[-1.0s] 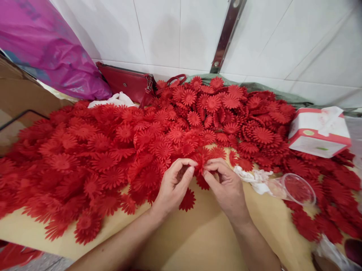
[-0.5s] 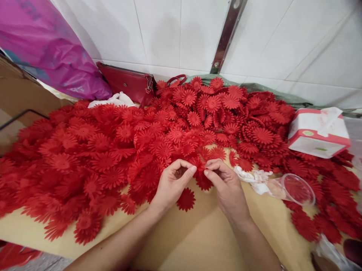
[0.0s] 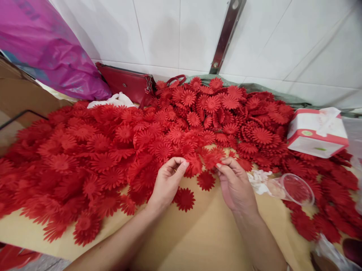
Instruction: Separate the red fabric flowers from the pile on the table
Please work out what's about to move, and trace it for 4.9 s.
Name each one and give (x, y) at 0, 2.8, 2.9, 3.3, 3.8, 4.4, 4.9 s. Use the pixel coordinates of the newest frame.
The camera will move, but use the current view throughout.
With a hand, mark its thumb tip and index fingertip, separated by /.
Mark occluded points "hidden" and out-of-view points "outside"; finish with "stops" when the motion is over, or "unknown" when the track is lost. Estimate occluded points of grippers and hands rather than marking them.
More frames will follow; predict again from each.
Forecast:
thin stack of red fabric flowers: (213, 159) (199, 168) (205, 164) hidden hidden hidden hidden
left hand: (189, 161)/(188, 166) (191, 171)/(192, 176) (187, 167)/(189, 172) (181, 162)/(182, 167) (179, 163)/(181, 166) (186, 169)/(187, 170) (187, 169)/(188, 172)

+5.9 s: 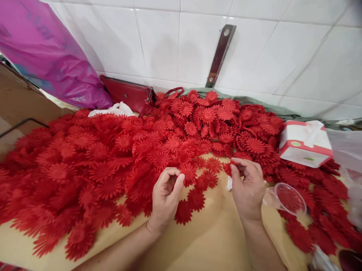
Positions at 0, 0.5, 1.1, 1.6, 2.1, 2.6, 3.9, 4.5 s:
stack of red fabric flowers: (183, 212) (183, 212) (183, 212) (222, 225) (183, 188) (186, 194) (224, 111) (218, 107)
left hand: (182, 175)/(182, 178) (184, 177)/(184, 178) (179, 180)/(181, 181) (218, 229)/(217, 230) (191, 182)/(192, 183) (193, 189)/(195, 192) (226, 93)/(221, 106) (203, 97)/(201, 103)
right hand: (233, 165)/(232, 160) (213, 171)/(218, 170) (196, 186)/(189, 178) (197, 178)/(201, 169) (207, 176)/(205, 175) (232, 172)/(238, 173) (219, 131)/(227, 112) (229, 106)/(223, 109)

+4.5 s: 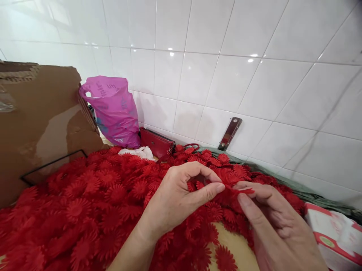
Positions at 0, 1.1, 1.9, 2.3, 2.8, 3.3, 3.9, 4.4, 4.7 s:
stack of red fabric flowers: (233, 191) (224, 191) (226, 179) (223, 182) (228, 189) (223, 200) (219, 205) (199, 240) (193, 251)
left hand: (222, 184)/(220, 187) (221, 184)/(220, 186) (224, 185)/(220, 174) (230, 184)/(221, 187) (232, 191)/(216, 191) (225, 204)/(216, 199) (208, 203)/(201, 205) (168, 234)/(161, 224) (166, 239)/(178, 243)
right hand: (242, 197)/(237, 195) (219, 192)/(218, 183) (224, 199)/(223, 199) (226, 190)/(225, 189) (232, 196)/(225, 194) (230, 197)/(226, 206) (230, 199)/(225, 211) (207, 237)/(210, 248) (202, 252)/(202, 257)

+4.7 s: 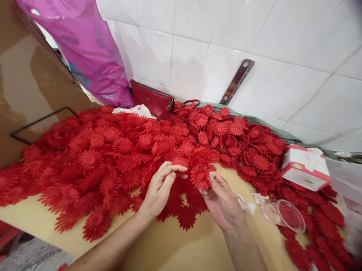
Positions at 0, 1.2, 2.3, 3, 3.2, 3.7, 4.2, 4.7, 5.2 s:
stack of red fabric flowers: (201, 175) (220, 181) (213, 183) (209, 184) (201, 186) (200, 191) (200, 191) (205, 194) (201, 188)
red fabric flower: hidden hidden (189, 177) (181, 163) hidden hidden hidden hidden hidden
left hand: (177, 171)/(187, 173) (190, 178)/(186, 184) (184, 172)/(182, 182) (184, 183)/(188, 169) (196, 192)/(200, 184) (196, 189)/(189, 193) (196, 191)/(196, 187) (182, 179)/(186, 170) (198, 194)/(197, 173)
right hand: (209, 175)/(207, 180) (216, 179)/(223, 176) (214, 186)/(214, 188) (211, 189)/(208, 191) (203, 194)/(198, 195) (200, 198)/(203, 190) (200, 195)/(202, 192) (195, 196)/(200, 184) (201, 190)/(205, 181)

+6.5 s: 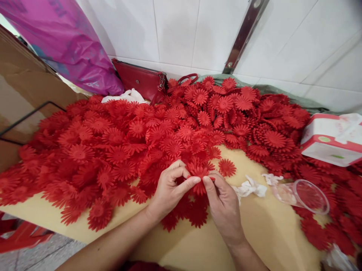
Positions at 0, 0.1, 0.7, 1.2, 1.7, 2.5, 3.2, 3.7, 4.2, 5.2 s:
stack of red fabric flowers: (201, 175) (207, 175) (209, 177) (204, 170) (199, 174) (213, 168) (202, 172) (200, 176) (220, 169) (200, 171)
left hand: (200, 177)/(189, 187) (196, 174)/(186, 186) (191, 173)/(186, 158) (196, 182)/(193, 163) (197, 177)/(187, 184) (182, 165)/(190, 160) (198, 174)/(195, 175) (204, 183)/(195, 183) (182, 162)/(176, 144) (195, 175)/(191, 159)
right hand: (205, 177)/(205, 192) (214, 173)/(212, 187) (204, 176)/(203, 167) (210, 178)/(216, 167) (205, 184)/(207, 172) (217, 173)/(224, 164) (208, 179)/(212, 169) (206, 179)/(204, 179) (220, 171)/(226, 166) (204, 181)/(212, 166)

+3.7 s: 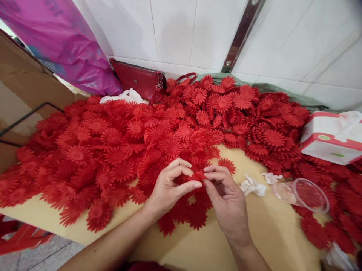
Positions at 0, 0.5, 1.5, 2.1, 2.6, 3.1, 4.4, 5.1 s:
stack of red fabric flowers: (199, 176) (219, 169) (199, 171) (199, 173) (198, 176) (212, 174) (212, 168) (216, 179)
left hand: (203, 183)/(194, 183) (181, 162)/(175, 144) (194, 175)/(190, 159) (200, 178)/(197, 180) (200, 181)/(190, 184) (203, 183)/(189, 186) (187, 163)/(183, 163) (191, 167)/(188, 169)
right hand: (205, 179)/(203, 179) (219, 170)/(226, 165) (203, 181)/(211, 165) (206, 183)/(214, 169) (203, 183)/(204, 168) (214, 176)/(216, 175) (214, 170)/(216, 161) (226, 172)/(210, 175)

